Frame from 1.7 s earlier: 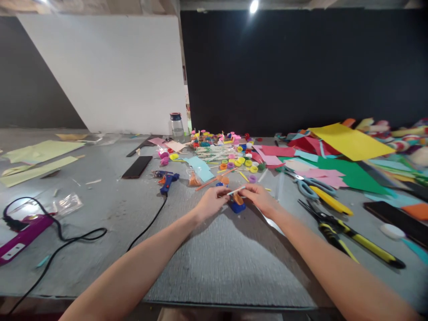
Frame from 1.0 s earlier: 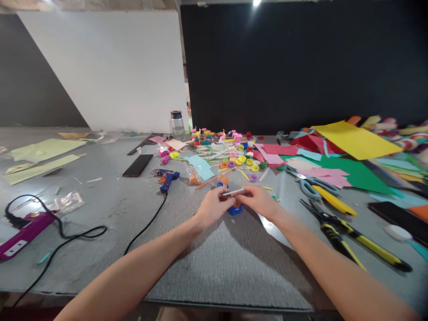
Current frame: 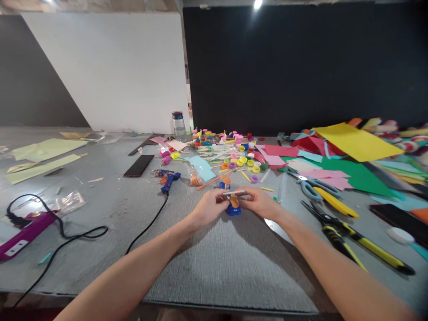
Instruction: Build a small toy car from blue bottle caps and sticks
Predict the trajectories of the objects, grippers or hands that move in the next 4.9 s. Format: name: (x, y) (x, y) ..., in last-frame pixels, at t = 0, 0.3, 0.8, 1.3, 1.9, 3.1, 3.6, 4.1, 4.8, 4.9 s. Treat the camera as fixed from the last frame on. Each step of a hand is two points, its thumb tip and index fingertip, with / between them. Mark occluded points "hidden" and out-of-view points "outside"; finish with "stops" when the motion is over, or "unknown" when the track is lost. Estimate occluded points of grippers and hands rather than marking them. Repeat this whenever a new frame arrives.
right hand: (234, 202)/(232, 199) (232, 202)/(231, 203) (233, 201)/(230, 204) (237, 213)/(239, 209) (232, 206)/(235, 206) (244, 194)/(241, 192) (241, 197)/(236, 199) (241, 200)/(234, 201) (238, 209)/(238, 202) (239, 205)/(238, 202)

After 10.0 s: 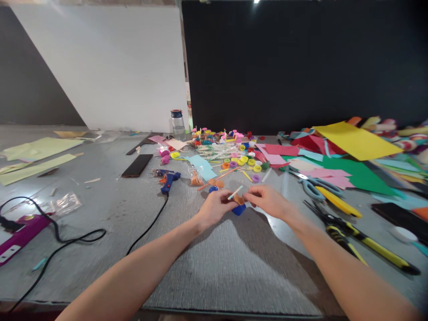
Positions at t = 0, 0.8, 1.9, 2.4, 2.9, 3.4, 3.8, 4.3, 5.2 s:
left hand: (240, 204)/(241, 203) (241, 205)/(242, 203) (236, 203)/(241, 201) (234, 202)/(237, 205) (233, 202)/(236, 206) (233, 200)/(233, 200) (244, 203)/(244, 211) (240, 200)/(243, 202) (247, 213)/(250, 207)
right hand: (244, 195)/(250, 205) (242, 197)/(243, 203) (238, 197)/(238, 202) (238, 199)/(241, 204) (236, 199)/(237, 204) (244, 193)/(246, 198) (239, 195)/(238, 199) (243, 199)/(241, 198) (254, 210)/(248, 211)

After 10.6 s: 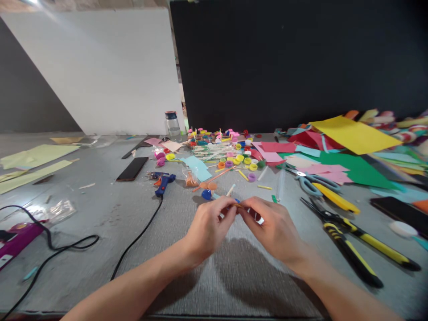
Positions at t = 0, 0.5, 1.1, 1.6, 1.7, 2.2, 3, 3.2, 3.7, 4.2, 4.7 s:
toy car of blue caps and sticks: (220, 196) (220, 196) (220, 196) (220, 196) (220, 196) (220, 196) (220, 196) (220, 196) (220, 196) (222, 200) (229, 208)
orange bottle cap: (239, 206) (240, 204) (239, 203) (241, 204) (242, 205) (242, 205) (242, 207) (244, 210) (250, 198) (243, 200) (240, 206)
left hand: (236, 209)/(241, 209) (237, 208)/(240, 202) (237, 208)/(238, 206) (239, 207)/(240, 216) (239, 207)/(241, 216) (241, 208)/(241, 219) (242, 208)/(239, 219) (243, 209)/(238, 220) (220, 197)/(221, 196) (230, 204)/(229, 194) (233, 205)/(229, 211)
right hand: (242, 209)/(240, 213) (242, 205)/(240, 207) (244, 204)/(240, 205) (241, 204)/(239, 208) (242, 203)/(240, 207) (242, 203)/(240, 208) (244, 206)/(238, 199) (240, 219)/(234, 207) (244, 202)/(242, 198) (237, 204)/(235, 201) (240, 204)/(234, 205)

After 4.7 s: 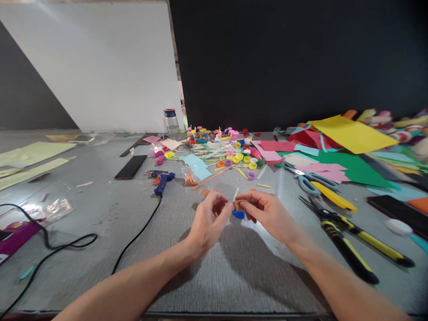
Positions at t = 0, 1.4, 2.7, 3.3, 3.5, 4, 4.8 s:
toy car of blue caps and sticks: (229, 206) (233, 199) stops
orange bottle cap: (239, 204) (241, 194) stops
left hand: (232, 203)/(229, 209) (236, 200)/(238, 203) (237, 200)/(237, 207) (237, 200)/(240, 205) (236, 200)/(239, 207) (236, 200)/(239, 206) (232, 202)/(236, 207)
right hand: (239, 202)/(234, 203) (239, 194)/(239, 195) (242, 188)/(241, 192) (237, 194)/(239, 196) (238, 195)/(239, 195) (243, 192)/(242, 191) (238, 200)/(236, 195)

